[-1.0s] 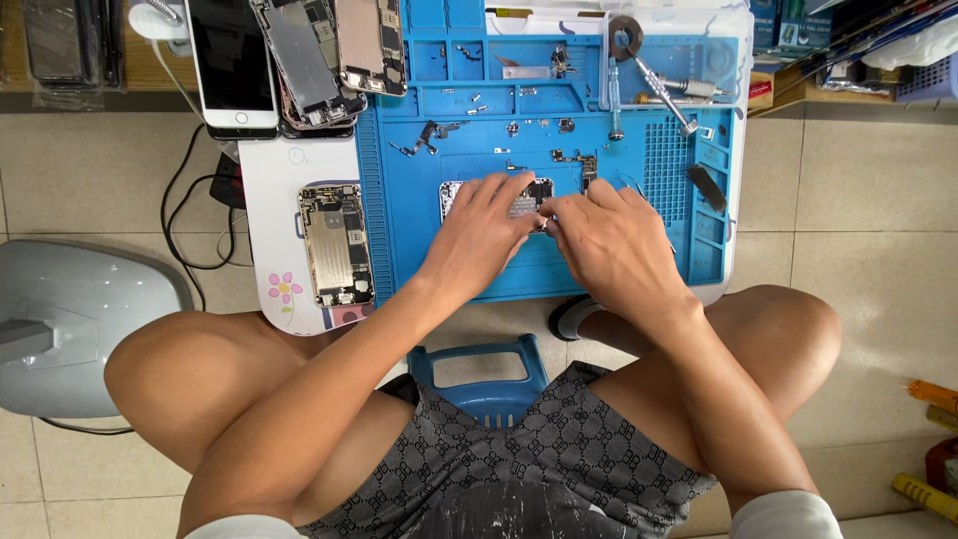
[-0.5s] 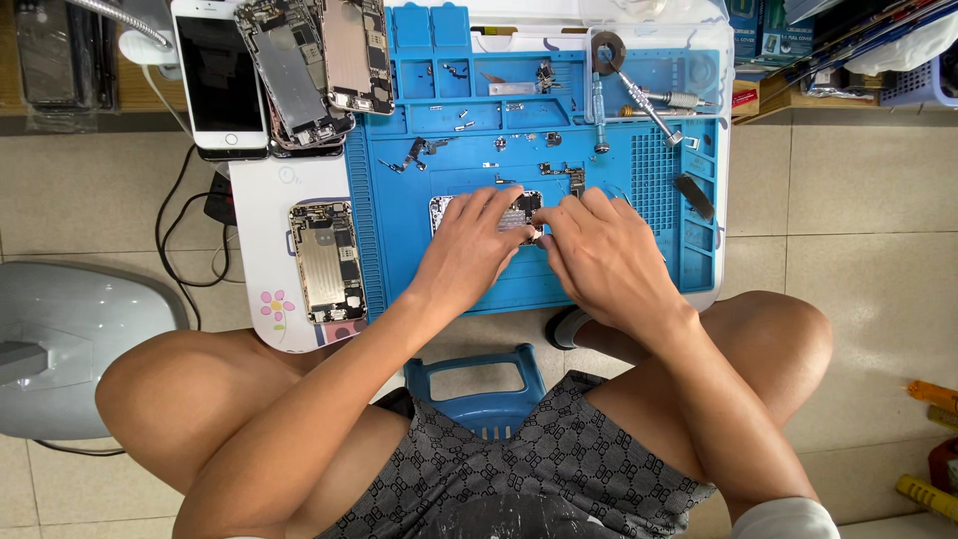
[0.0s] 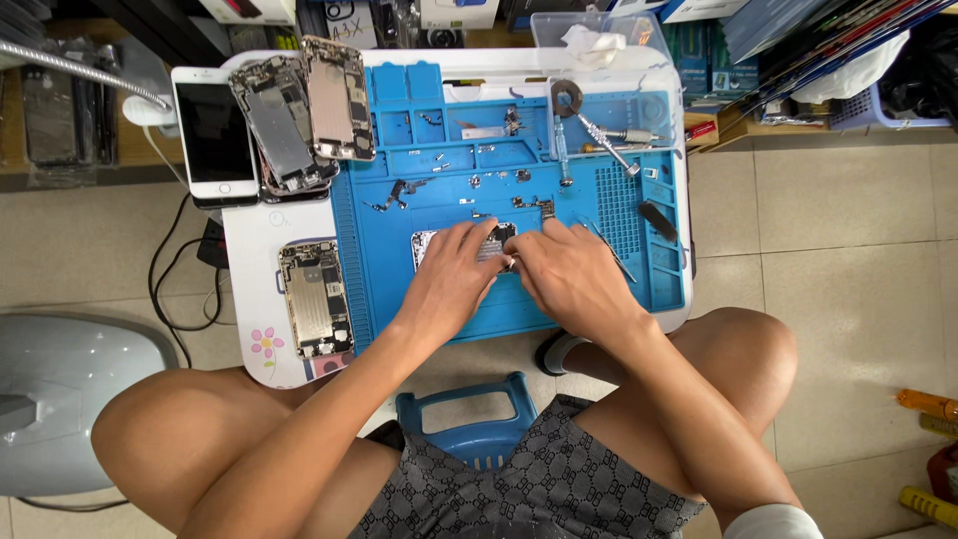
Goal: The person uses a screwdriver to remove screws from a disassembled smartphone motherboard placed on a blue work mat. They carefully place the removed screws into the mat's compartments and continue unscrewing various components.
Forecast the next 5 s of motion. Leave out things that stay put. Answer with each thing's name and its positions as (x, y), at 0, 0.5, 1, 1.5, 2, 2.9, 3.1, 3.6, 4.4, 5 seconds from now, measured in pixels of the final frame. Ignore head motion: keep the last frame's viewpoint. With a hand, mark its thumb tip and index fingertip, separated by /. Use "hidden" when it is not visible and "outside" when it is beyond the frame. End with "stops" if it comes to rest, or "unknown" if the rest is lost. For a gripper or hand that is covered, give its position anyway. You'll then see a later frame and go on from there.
silver precision screwdriver: hidden hidden hidden hidden hidden (598, 153) (591, 156) (578, 145) (591, 144) (591, 144)
right hand: (515, 255)/(528, 257) (518, 256)/(531, 264) (521, 254)/(530, 262) (512, 255)/(526, 266) (516, 259)/(525, 256) (589, 143)/(594, 135) (581, 146)/(586, 138) (585, 151)/(588, 144) (619, 199)/(618, 198) (596, 198)/(597, 185)

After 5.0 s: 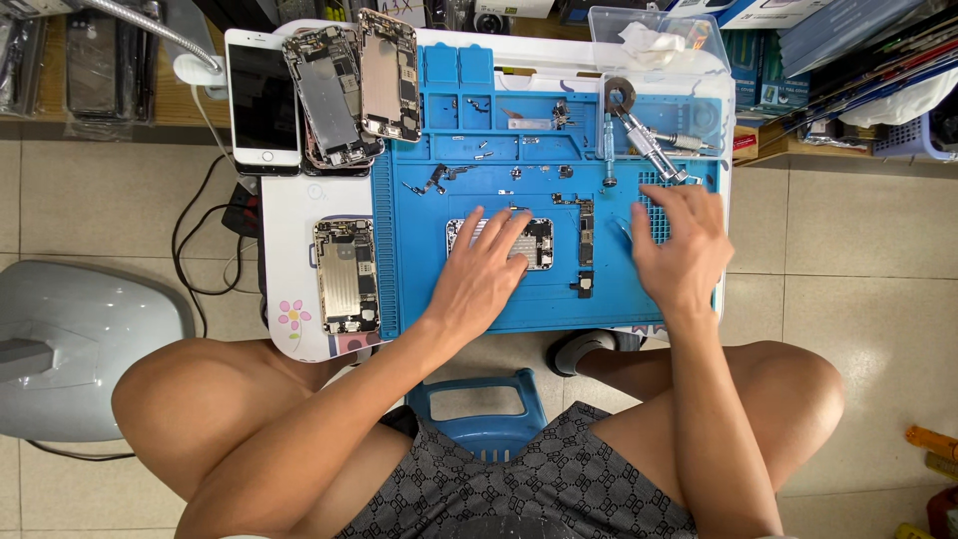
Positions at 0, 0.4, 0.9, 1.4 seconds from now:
light blue screwdriver with dark cap: (609, 150) (609, 150) (622, 154) (677, 176)
right hand: (641, 202)/(643, 189) (593, 185)/(603, 151) (617, 169)/(613, 153) (673, 167)/(683, 168)

